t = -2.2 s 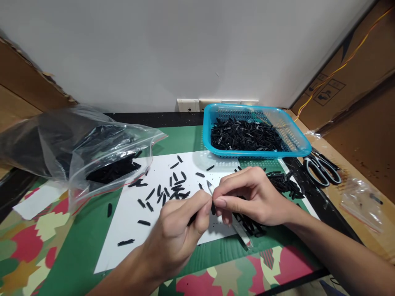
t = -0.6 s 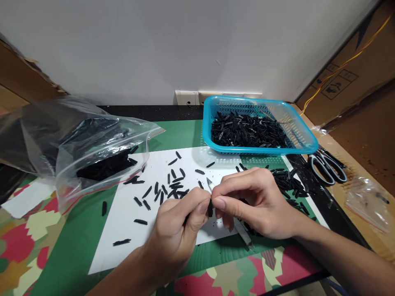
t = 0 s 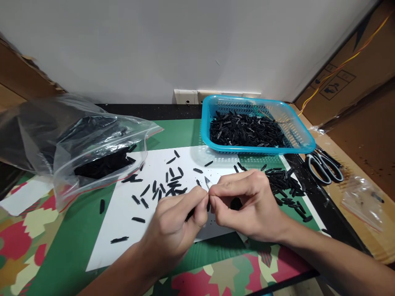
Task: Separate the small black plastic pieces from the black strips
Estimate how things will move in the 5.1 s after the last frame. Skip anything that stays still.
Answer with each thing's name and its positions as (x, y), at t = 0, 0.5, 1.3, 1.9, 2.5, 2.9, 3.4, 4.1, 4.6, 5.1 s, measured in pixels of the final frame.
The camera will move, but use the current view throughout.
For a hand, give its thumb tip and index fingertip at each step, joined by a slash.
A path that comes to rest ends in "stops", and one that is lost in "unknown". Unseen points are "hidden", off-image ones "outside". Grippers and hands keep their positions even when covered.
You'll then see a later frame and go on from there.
bunch of small black strips: (190, 215) (187, 212) (177, 218) (175, 212) (172, 221) (182, 233) (186, 243) (186, 240) (187, 242) (185, 213)
small black strip: (209, 204) (207, 200) (201, 203) (203, 189) (207, 184) hidden hidden hidden hidden hidden
left hand: (201, 201)/(201, 221) (200, 196)/(204, 213) (192, 196)/(202, 213) (195, 189)/(191, 216) (193, 187)/(195, 214) (195, 182)/(201, 207) (202, 195)/(209, 215) (204, 193)/(210, 212) (211, 194)/(211, 218) (212, 193)/(208, 214)
right hand: (213, 205)/(219, 225) (210, 202)/(213, 219) (221, 186)/(243, 203) (211, 195)/(211, 199) (217, 185)/(215, 191) (248, 168)/(247, 176) (218, 201)/(214, 206) (222, 196)/(211, 203) (230, 192)/(215, 204) (226, 199)/(211, 202)

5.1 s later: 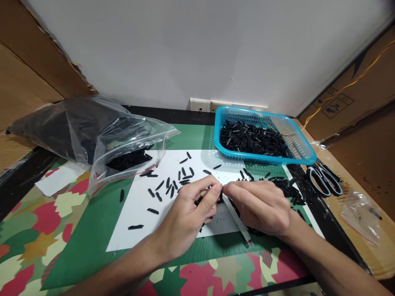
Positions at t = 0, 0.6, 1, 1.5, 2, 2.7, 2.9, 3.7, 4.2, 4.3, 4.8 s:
bunch of small black strips: (199, 204) (196, 209) (202, 214) (203, 215) (199, 214) stops
small black strip: hidden hidden hidden (210, 200) (220, 186) (220, 184) (220, 184) (217, 184) (218, 185) (217, 185) hidden
left hand: (223, 189)/(218, 207) (211, 169)/(222, 185) (208, 168)/(224, 177) (213, 170)/(221, 182) (216, 173)/(215, 194) (220, 177)/(211, 196) (218, 177)/(211, 194) (217, 178)/(210, 196) (216, 177)/(208, 193) (214, 176)/(209, 193) (207, 166)/(219, 190)
right hand: (235, 195)/(222, 196) (251, 165)/(249, 165) (225, 187)/(219, 183) (213, 203)/(211, 204) (228, 183)/(227, 187) (228, 187)/(230, 180) (224, 186)/(222, 180) (222, 187)/(221, 184) (222, 188)/(220, 186) (223, 187)/(221, 185) (268, 145)/(269, 138)

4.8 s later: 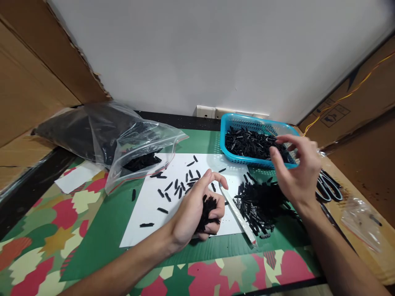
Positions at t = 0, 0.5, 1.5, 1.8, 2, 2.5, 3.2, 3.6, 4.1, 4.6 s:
left hand: (216, 168)/(226, 190) (225, 175)/(223, 195) (225, 178)/(219, 198) (225, 178)/(218, 199) (225, 178)/(219, 199) (223, 181)/(219, 199) (219, 173)/(226, 187) (221, 175)/(227, 184) (216, 173)/(226, 187) (218, 172)/(220, 191)
right hand: (272, 150)/(273, 143) (221, 204)/(221, 206) (235, 182)/(235, 185) (235, 184)/(232, 184) (234, 184)/(231, 185) (234, 184)/(231, 187) (259, 159)/(259, 157) (211, 219)/(217, 215) (214, 224)/(216, 218) (223, 198)/(224, 201)

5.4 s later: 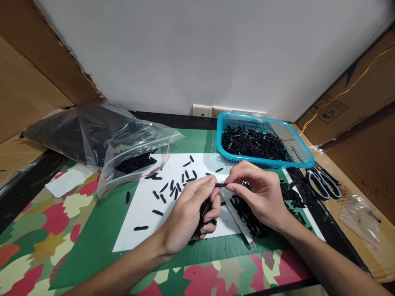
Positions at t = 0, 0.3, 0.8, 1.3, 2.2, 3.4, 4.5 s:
right hand: (226, 186)/(226, 187) (227, 185)/(227, 187) (227, 186)/(226, 187) (230, 183)/(228, 188) (233, 189)/(223, 190) (239, 181)/(241, 193) (224, 193)/(221, 183)

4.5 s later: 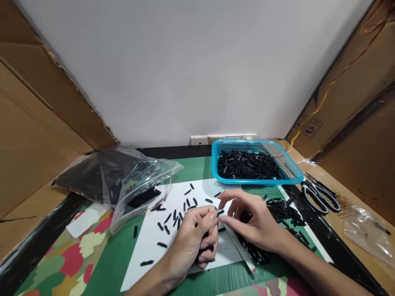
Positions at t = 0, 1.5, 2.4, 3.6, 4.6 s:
bunch of small black strips: (203, 247) (208, 242) (207, 239) (204, 238) (205, 234)
small black strip: hidden hidden (222, 213) (221, 210) (220, 205)
left hand: (220, 207)/(212, 228) (218, 200)/(221, 219) (219, 202)/(219, 221) (219, 202)/(215, 216) (218, 200)/(214, 213)
right hand: (223, 219)/(220, 209) (215, 232)/(216, 243) (228, 208)/(225, 216) (221, 221)/(223, 208) (224, 208)/(222, 207)

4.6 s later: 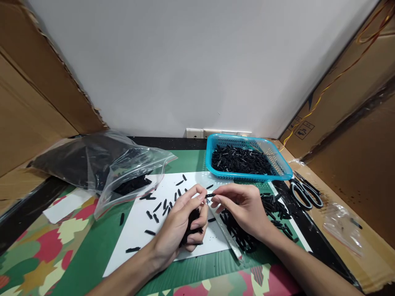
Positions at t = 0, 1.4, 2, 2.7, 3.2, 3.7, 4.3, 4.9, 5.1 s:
bunch of small black strips: (193, 224) (193, 226) (196, 226) (194, 224) (192, 223) (185, 217) (191, 225) stops
small black strip: (210, 196) (209, 200) (211, 199) (218, 192) hidden hidden hidden hidden hidden
small black strip: hidden hidden hidden hidden hidden (202, 217) (208, 200) stops
left hand: (209, 191)/(203, 204) (208, 194)/(205, 208) (212, 194)/(207, 213) (206, 192)/(203, 210) (202, 190)/(201, 206) (198, 185)/(194, 201) (206, 194)/(200, 211) (208, 196)/(202, 216) (207, 195)/(201, 215)
right hand: (214, 199)/(212, 198) (213, 201)/(215, 208) (214, 197)/(216, 208) (224, 192)/(225, 197) (212, 211)/(218, 213) (209, 218)/(206, 223) (216, 202)/(212, 197) (217, 200)/(214, 204) (217, 202)/(211, 198)

